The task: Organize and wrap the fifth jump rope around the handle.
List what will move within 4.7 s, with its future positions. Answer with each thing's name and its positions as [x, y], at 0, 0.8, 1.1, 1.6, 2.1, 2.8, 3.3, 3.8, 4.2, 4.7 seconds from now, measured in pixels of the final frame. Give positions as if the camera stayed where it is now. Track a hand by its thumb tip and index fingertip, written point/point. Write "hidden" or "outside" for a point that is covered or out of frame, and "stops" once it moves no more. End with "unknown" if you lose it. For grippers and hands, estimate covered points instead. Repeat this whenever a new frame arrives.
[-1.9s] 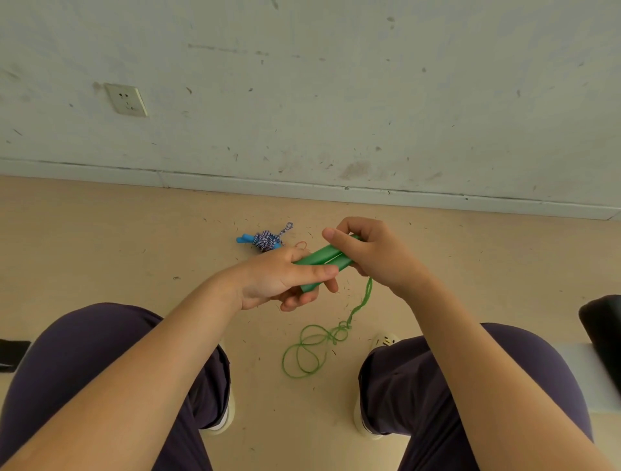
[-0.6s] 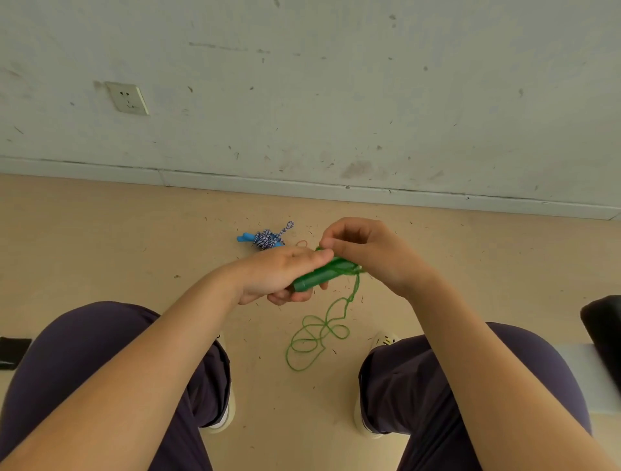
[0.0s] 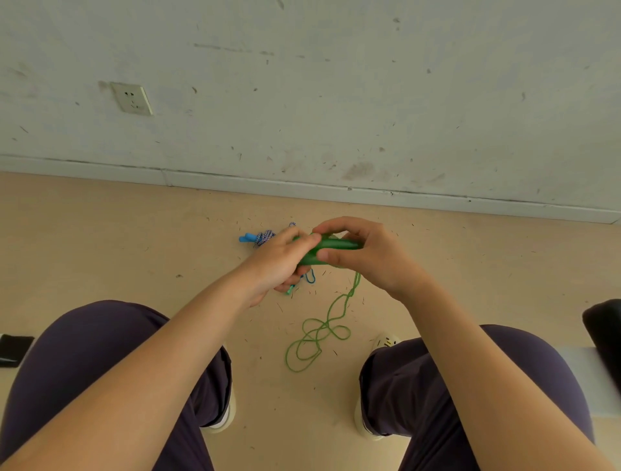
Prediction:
green jump rope: [328, 250] [331, 256] [334, 240] [316, 215] [316, 216] [330, 253] [326, 263] [332, 272] [331, 227] [323, 221]
left hand: [319, 235]/[314, 249] [316, 255]/[326, 261] [314, 245]/[328, 248] [300, 226]/[309, 215] [303, 226]/[306, 214] [320, 252]/[327, 235] [318, 256]/[321, 270] [322, 267]/[326, 273] [312, 234]/[321, 244] [306, 227]/[317, 217]
right hand: [318, 255]/[315, 232] [329, 266]/[320, 242] [332, 235]/[326, 230] [324, 240]/[320, 258] [323, 243]/[319, 254] [331, 233]/[336, 238] [318, 236]/[326, 246] [319, 249]/[333, 244] [328, 233]/[317, 232] [316, 237]/[309, 235]

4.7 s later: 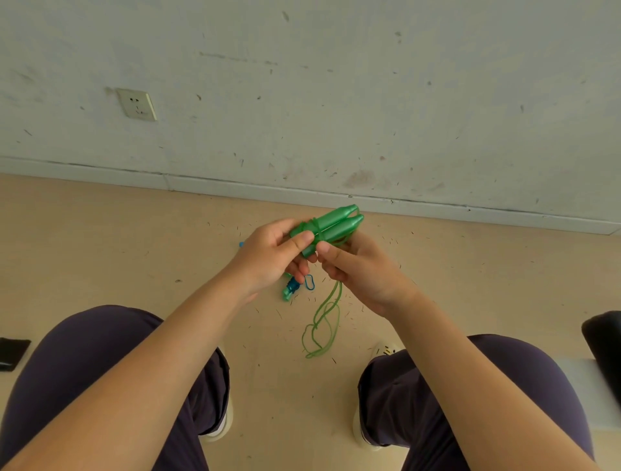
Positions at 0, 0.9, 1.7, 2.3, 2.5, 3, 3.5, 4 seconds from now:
green jump rope: [325, 229] [325, 226] [323, 261] [326, 258] [326, 267] [333, 282] [331, 275] [327, 227]
left hand: [309, 234]/[319, 225] [311, 233]/[314, 224] [310, 258]/[308, 252] [315, 252]/[318, 260] [323, 262]/[320, 276] [328, 282]/[325, 286] [323, 277]/[325, 279] [313, 235]/[321, 237]
right hand: [318, 245]/[312, 243] [322, 231]/[321, 258] [330, 249]/[335, 263] [326, 239]/[337, 245] [320, 248]/[334, 249] [322, 256]/[333, 261] [321, 249]/[330, 256] [329, 233]/[321, 228]

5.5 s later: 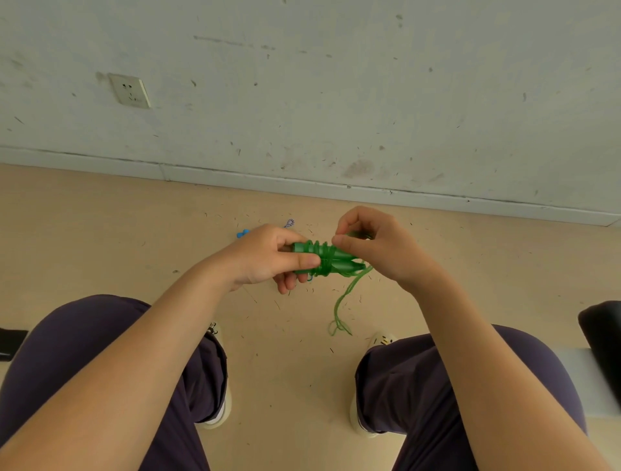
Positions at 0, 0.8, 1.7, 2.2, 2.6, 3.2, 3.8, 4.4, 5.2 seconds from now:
green jump rope: [328, 259] [319, 209] [319, 242] [324, 250] [325, 235] [316, 212] [320, 212] [327, 243] [329, 231]
left hand: [317, 261]/[315, 266] [308, 215]/[312, 218] [310, 242]/[302, 252] [317, 248]/[311, 256] [317, 231]/[316, 244] [303, 212]/[306, 222] [308, 216]/[310, 224] [314, 247]/[312, 251] [319, 232]/[322, 239]
right hand: [333, 240]/[338, 237] [326, 221]/[321, 212] [332, 235]/[337, 247] [329, 233]/[337, 225] [332, 217]/[327, 217] [329, 215]/[326, 234] [336, 205]/[332, 239] [342, 218]/[348, 240] [343, 203]/[340, 212]

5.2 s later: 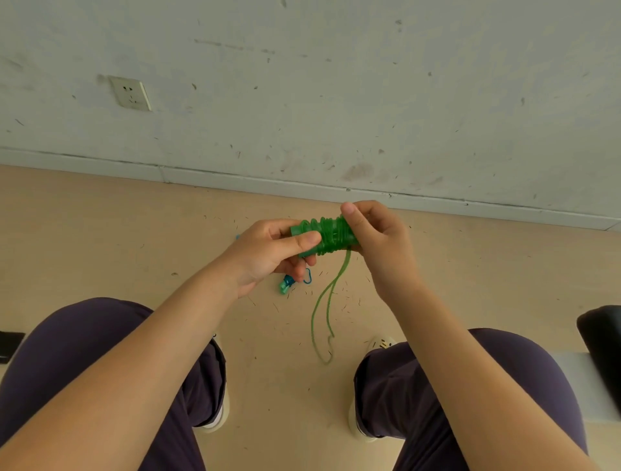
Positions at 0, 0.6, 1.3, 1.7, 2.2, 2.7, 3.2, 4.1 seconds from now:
green jump rope: [328, 235] [317, 209] [330, 253] [330, 254] [329, 241] [325, 224] [325, 234] [311, 224]
left hand: [318, 236]/[321, 242] [306, 219]/[309, 218] [320, 255]/[312, 266] [316, 255]/[311, 262] [317, 242]/[318, 245] [315, 228]/[318, 234] [320, 242]/[320, 256] [304, 230]/[300, 242]
right hand: [342, 207]/[339, 216] [332, 214]/[317, 234] [338, 222]/[343, 248] [334, 224]/[346, 238] [329, 218]/[327, 228] [337, 218]/[325, 224] [333, 221]/[323, 235] [319, 231]/[335, 258]

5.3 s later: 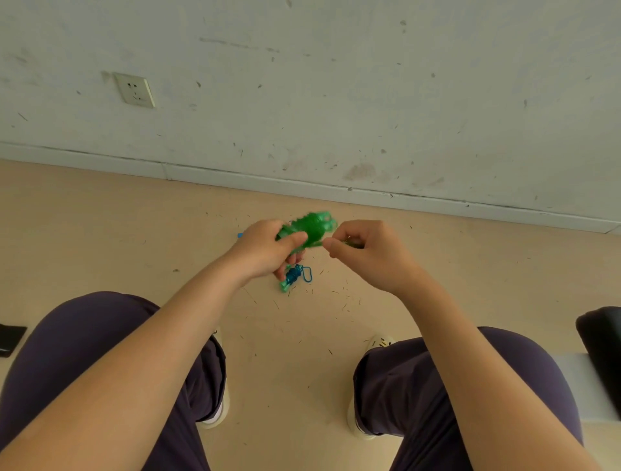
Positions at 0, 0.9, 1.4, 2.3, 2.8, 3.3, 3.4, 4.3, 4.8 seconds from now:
green jump rope: [309, 230] [327, 258] [326, 223] [307, 204] [312, 226] [328, 243] [326, 245] [307, 229] [305, 235]
left hand: [302, 232]/[297, 245] [322, 259]/[316, 269] [321, 228]/[320, 243] [300, 210]/[300, 220] [306, 227]/[303, 239] [323, 245]/[324, 255] [326, 251]/[333, 257] [308, 204]/[325, 225] [311, 214]/[314, 229]
right hand: [324, 239]/[331, 257] [326, 232]/[326, 241] [332, 218]/[317, 227] [318, 238]/[310, 249] [321, 241]/[328, 263] [340, 222]/[340, 243] [339, 223]/[339, 242] [354, 209]/[367, 244] [335, 216]/[341, 237]

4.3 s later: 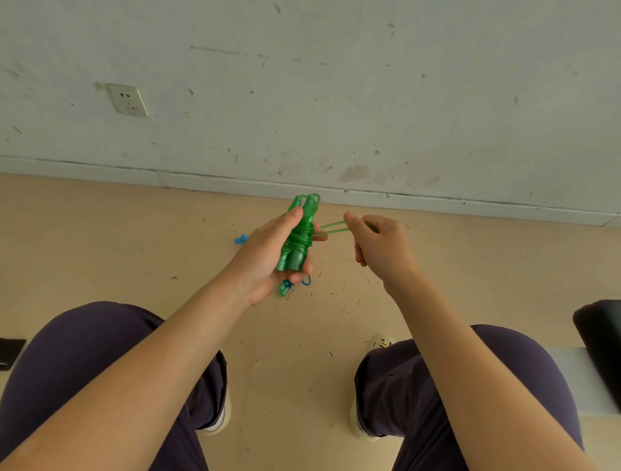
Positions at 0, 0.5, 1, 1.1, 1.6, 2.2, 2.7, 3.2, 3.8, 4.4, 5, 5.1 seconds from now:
green jump rope: [300, 233] [298, 239] [287, 237] [292, 240] [297, 243] [302, 236] [307, 236] [308, 239] [305, 238] [305, 239] [303, 237] [300, 234]
left hand: [300, 208]/[317, 228] [303, 218]/[308, 232] [292, 217]/[296, 231] [297, 219]/[301, 232] [301, 219]/[304, 226] [313, 228]/[314, 232] [318, 229]/[319, 231] [321, 237]/[318, 237] [319, 237]/[318, 239] [321, 236]/[322, 236] [316, 229]/[315, 236] [312, 224]/[311, 233]
right hand: [346, 211]/[361, 246] [327, 219]/[334, 240] [341, 220]/[340, 225] [340, 217]/[341, 223] [335, 221]/[334, 215] [330, 228]/[327, 226] [331, 232]/[336, 231] [333, 230]/[342, 231] [331, 232]/[333, 226] [328, 231]/[330, 234] [330, 230]/[334, 232] [334, 227]/[339, 230]

